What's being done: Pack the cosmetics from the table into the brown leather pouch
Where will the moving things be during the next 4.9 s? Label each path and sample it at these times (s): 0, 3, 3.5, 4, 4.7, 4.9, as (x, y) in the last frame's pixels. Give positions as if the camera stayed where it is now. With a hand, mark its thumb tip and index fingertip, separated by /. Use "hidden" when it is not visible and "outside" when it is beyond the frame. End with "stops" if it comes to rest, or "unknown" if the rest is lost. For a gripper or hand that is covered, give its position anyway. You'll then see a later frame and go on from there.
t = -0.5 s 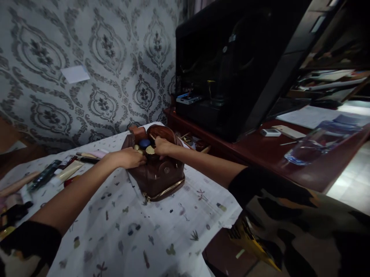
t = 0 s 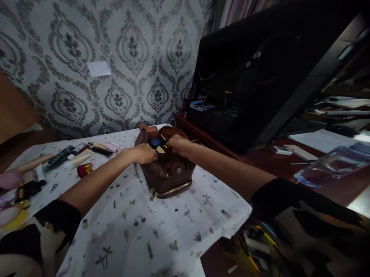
left hand: (156, 158)/(153, 161) (153, 140)/(158, 138) (151, 144)/(156, 144) (152, 145)/(157, 146) (149, 146)/(153, 139) (140, 156)/(143, 145)

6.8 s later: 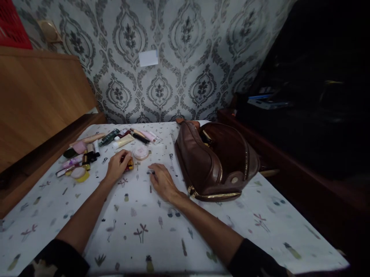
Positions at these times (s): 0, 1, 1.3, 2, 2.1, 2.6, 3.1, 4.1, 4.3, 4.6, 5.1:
small red jar with gold lid: (129, 162) (133, 173) (139, 174) (138, 177) (138, 177) (140, 178) (145, 174) (156, 161) (156, 161) (158, 158) (157, 157)
left hand: (130, 153)/(131, 157) (140, 177)/(138, 164) (144, 179)/(141, 161) (145, 183)/(141, 163) (145, 183)/(141, 164) (146, 183)/(145, 164) (148, 184)/(147, 163) (149, 158)/(145, 143) (148, 155)/(145, 144) (144, 148)/(143, 142) (138, 149)/(138, 150)
right hand: (152, 175)/(146, 168) (150, 175)/(146, 169) (142, 177)/(141, 171) (135, 186)/(140, 173) (136, 185)/(140, 173) (140, 182)/(141, 170) (145, 181)/(144, 167) (156, 166)/(158, 161) (157, 165)/(159, 159) (160, 164)/(162, 152) (162, 166)/(162, 152)

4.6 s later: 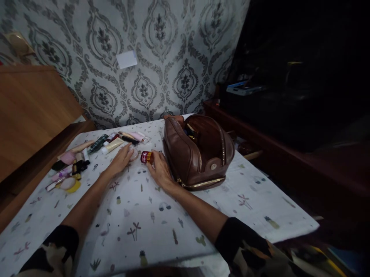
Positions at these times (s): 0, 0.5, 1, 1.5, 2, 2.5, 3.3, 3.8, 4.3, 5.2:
round pink powder compact: (134, 155) (131, 161) (134, 166) (139, 173) (144, 180) (145, 177) (143, 168) (142, 171) (139, 175) (147, 179)
left hand: (132, 149)/(132, 143) (125, 151)/(126, 152) (125, 157)/(128, 159) (131, 162)/(135, 165) (136, 166)/(140, 170) (137, 169)/(143, 170) (141, 175)/(139, 159) (143, 178)/(136, 158) (147, 186)/(136, 158) (152, 188)/(147, 162)
right hand: (149, 162)/(150, 151) (151, 164)/(150, 150) (151, 163)/(150, 152) (148, 161)/(147, 158) (144, 167)/(144, 164) (139, 187)/(141, 169) (141, 171)/(146, 160) (137, 178)/(146, 170) unknown

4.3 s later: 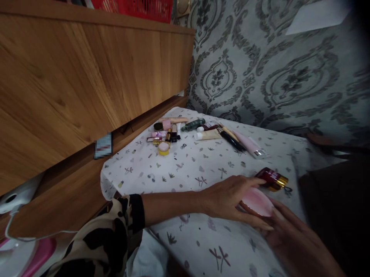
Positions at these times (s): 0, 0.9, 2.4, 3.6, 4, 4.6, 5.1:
round pink powder compact: (256, 202) (265, 218) (310, 215) hidden hidden outside outside
brown leather pouch: (341, 208) (341, 208) (341, 208) hidden hidden (349, 233) (358, 239)
left hand: (273, 234)/(267, 179) (275, 242)/(285, 199) outside/(355, 177) unknown

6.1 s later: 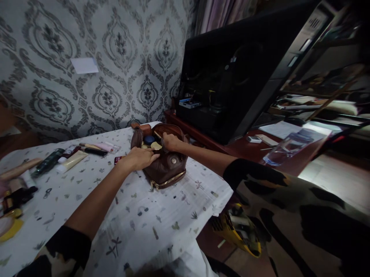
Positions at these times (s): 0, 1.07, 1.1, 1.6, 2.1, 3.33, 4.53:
left hand: (159, 155)/(156, 158) (158, 148)/(156, 145) (158, 148)/(156, 145) (168, 150)/(164, 137) (169, 149)/(166, 139) (156, 151)/(156, 145) (147, 155)/(152, 152)
right hand: (165, 145)/(164, 138) (164, 147)/(164, 139) (164, 147)/(163, 139) (169, 130)/(168, 121) unknown

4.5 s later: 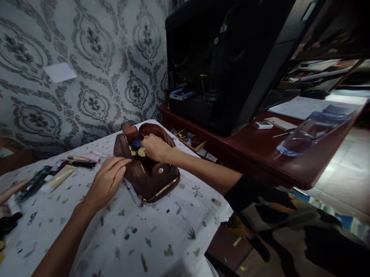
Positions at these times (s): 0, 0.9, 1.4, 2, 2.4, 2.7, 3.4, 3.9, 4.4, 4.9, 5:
brown leather pouch: (147, 165) (149, 163) (148, 163) (148, 164) (147, 164) (147, 158) (152, 156) (150, 157) (147, 160) (145, 162) (145, 162)
left hand: (124, 167)/(133, 161) (123, 169)/(131, 160) (123, 168)/(131, 160) (123, 168)/(131, 160) (124, 169)/(131, 159) (119, 164)/(129, 153) (128, 167)/(136, 165) (130, 164)/(138, 160) (93, 170)/(99, 161) (96, 184)/(95, 172) (88, 184)/(86, 173)
right hand: (148, 148)/(144, 149) (145, 152)/(141, 151) (145, 152)/(142, 149) (151, 145)/(148, 141) (142, 145)/(144, 144) (126, 173)/(132, 162) (136, 183)/(139, 174) (141, 186)/(140, 162) (141, 183)/(143, 162) (108, 210)/(103, 203) (106, 215)/(102, 209)

